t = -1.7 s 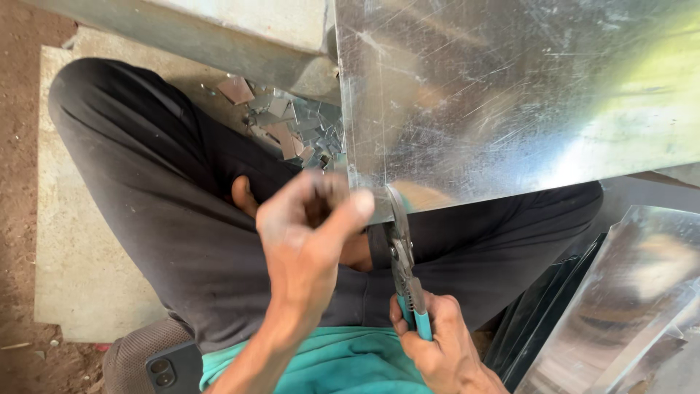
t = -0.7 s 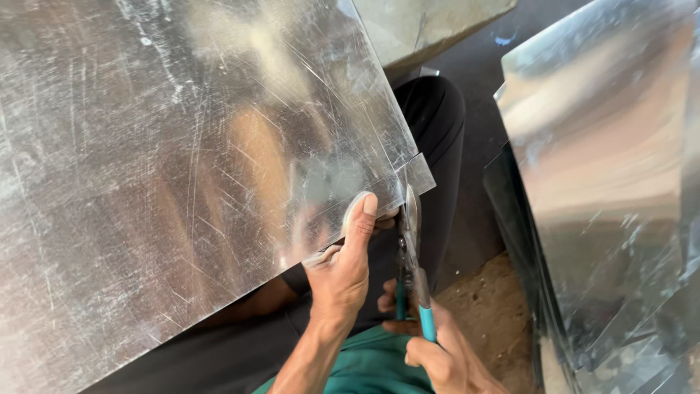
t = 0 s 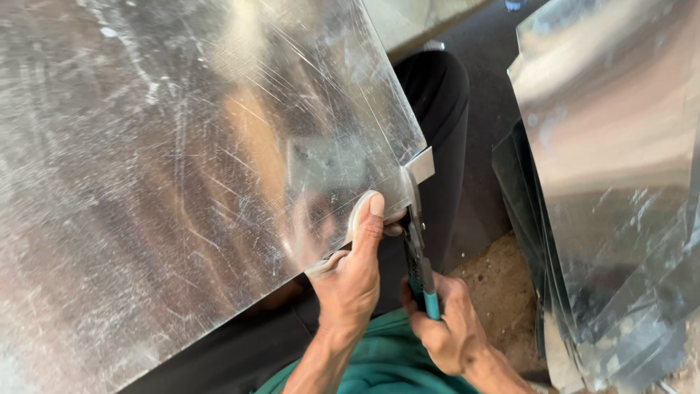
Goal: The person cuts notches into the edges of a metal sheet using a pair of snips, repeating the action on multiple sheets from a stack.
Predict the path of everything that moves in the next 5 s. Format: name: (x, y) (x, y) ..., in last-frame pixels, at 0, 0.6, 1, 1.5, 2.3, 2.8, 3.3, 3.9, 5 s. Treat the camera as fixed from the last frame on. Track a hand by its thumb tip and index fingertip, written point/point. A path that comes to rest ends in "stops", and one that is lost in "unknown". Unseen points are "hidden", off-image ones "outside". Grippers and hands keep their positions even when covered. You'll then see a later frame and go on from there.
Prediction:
tin snips with teal handles: (419, 250) (391, 254) (339, 248) (323, 271) stops
scratched shiny metal sheet: (186, 153) hidden outside outside hidden hidden hidden hidden hidden
left hand: (372, 213)/(332, 186) (349, 217)/(319, 200) (125, 301)/(152, 272) (84, 370)/(98, 349) outside outside outside outside outside
right hand: (421, 317)/(413, 303) (384, 267)/(400, 235) (394, 211)/(392, 186) (350, 195)/(350, 183) outside outside outside outside (271, 158)/(272, 162)

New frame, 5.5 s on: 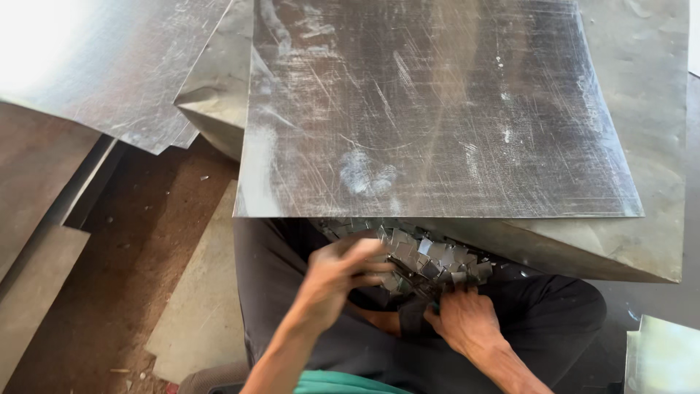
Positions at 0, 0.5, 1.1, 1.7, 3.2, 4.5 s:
tin snips with teal handles: (421, 287) (463, 307) (432, 353) (412, 332) (443, 342) (492, 358)
smudged shiny metal sheet: (427, 93) (409, 104) (439, 127) (409, 139) (389, 154) (344, 127)
left hand: (357, 238)/(367, 234) (238, 197)/(244, 202) (335, 251)/(341, 245) (337, 238)/(342, 234) (460, 245)/(461, 242) (314, 215)/(316, 215)
right hand: (427, 311)/(449, 292) (467, 372)/(451, 348) (425, 373)/(415, 377) (396, 371)/(391, 341) (434, 384)/(439, 332) outside/(476, 373)

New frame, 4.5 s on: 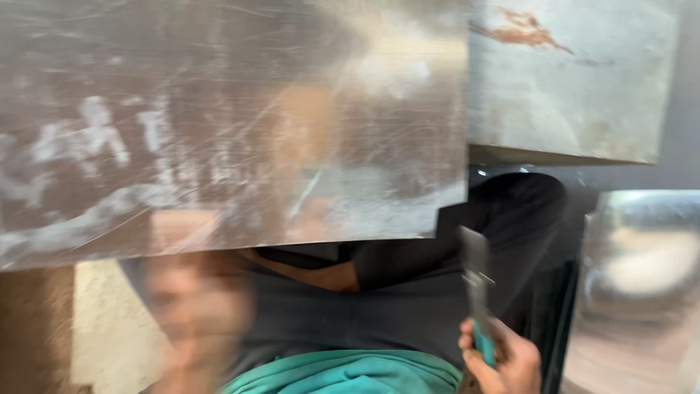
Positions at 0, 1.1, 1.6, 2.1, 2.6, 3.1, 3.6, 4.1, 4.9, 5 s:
tin snips with teal handles: (478, 301) (358, 298) (354, 287) (464, 330) (464, 315) (466, 308) (466, 330) (450, 315) (326, 309) (317, 305)
smudged shiny metal sheet: (230, 115) (337, 124) (349, 124) (324, 111) (392, 130) (387, 131) (342, 93) (270, 91) (326, 117) (316, 120)
left hand: (235, 235)/(241, 231) (267, 251)/(273, 244) (253, 171)/(260, 208) (430, 235)/(429, 237) (477, 247)/(472, 236) (479, 246)/(470, 230) (490, 223)/(466, 209) (98, 181)/(123, 177) (224, 244)/(235, 235) (224, 244)/(236, 237)
right hand: (470, 350)/(465, 328) (376, 370)/(354, 316) (366, 351)/(365, 348) outside/(439, 349) (447, 383)/(437, 318) (443, 370)/(430, 344) (456, 365)/(461, 348) (445, 365)/(441, 356) (333, 374)/(316, 336) (319, 378)/(305, 336)

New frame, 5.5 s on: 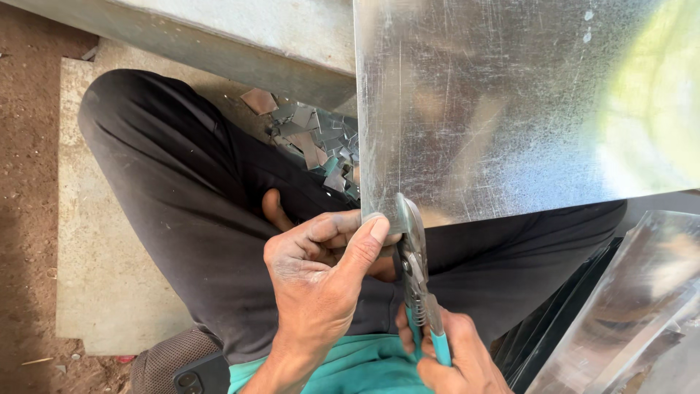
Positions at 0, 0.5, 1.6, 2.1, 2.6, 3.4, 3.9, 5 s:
tin snips with teal handles: (418, 282) (421, 281) (531, 288) (523, 277) (498, 282) (450, 285) (453, 272) (553, 309)
smudged shiny metal sheet: (525, 98) (582, 109) (499, 98) (497, 84) (460, 78) (615, 124) (576, 117) (503, 54)
left hand: (377, 226)/(379, 215) (411, 116)/(391, 182) (560, 227)/(536, 191) (573, 214)/(530, 170) (426, 212)/(453, 188) (430, 229)/(429, 218) (423, 226)/(425, 215) (568, 210)/(552, 218)
right hand: (434, 360)/(420, 311) (429, 349)/(428, 348) (524, 358)/(495, 292) (531, 324)/(540, 307) (500, 328)/(494, 312) (464, 370)/(430, 308) (462, 354)/(451, 340) (532, 357)/(500, 309)

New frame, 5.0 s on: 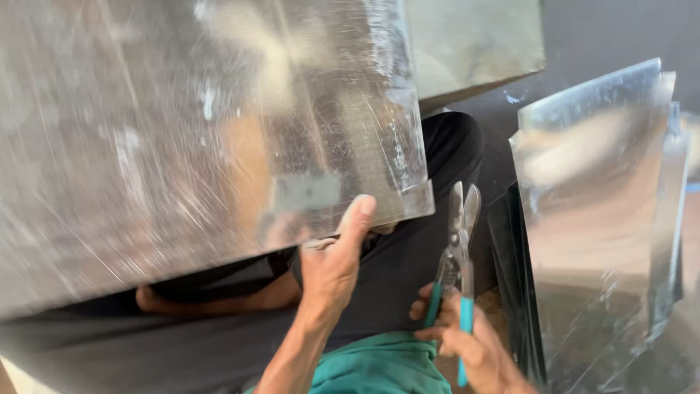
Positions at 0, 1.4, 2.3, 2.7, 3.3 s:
tin snips with teal handles: (456, 274) (434, 270) (454, 251) (424, 257) (324, 273)
smudged shiny metal sheet: (202, 131) (275, 116) (223, 111) (180, 108) (58, 64)
left hand: (360, 203)/(364, 212) (411, 217)/(398, 196) (397, 202)/(363, 179) (392, 234)/(367, 199) outside
right hand: (443, 333)/(420, 294) (430, 330)/(414, 310) (460, 303)/(455, 296) (427, 303)/(424, 289) (345, 248)/(330, 232)

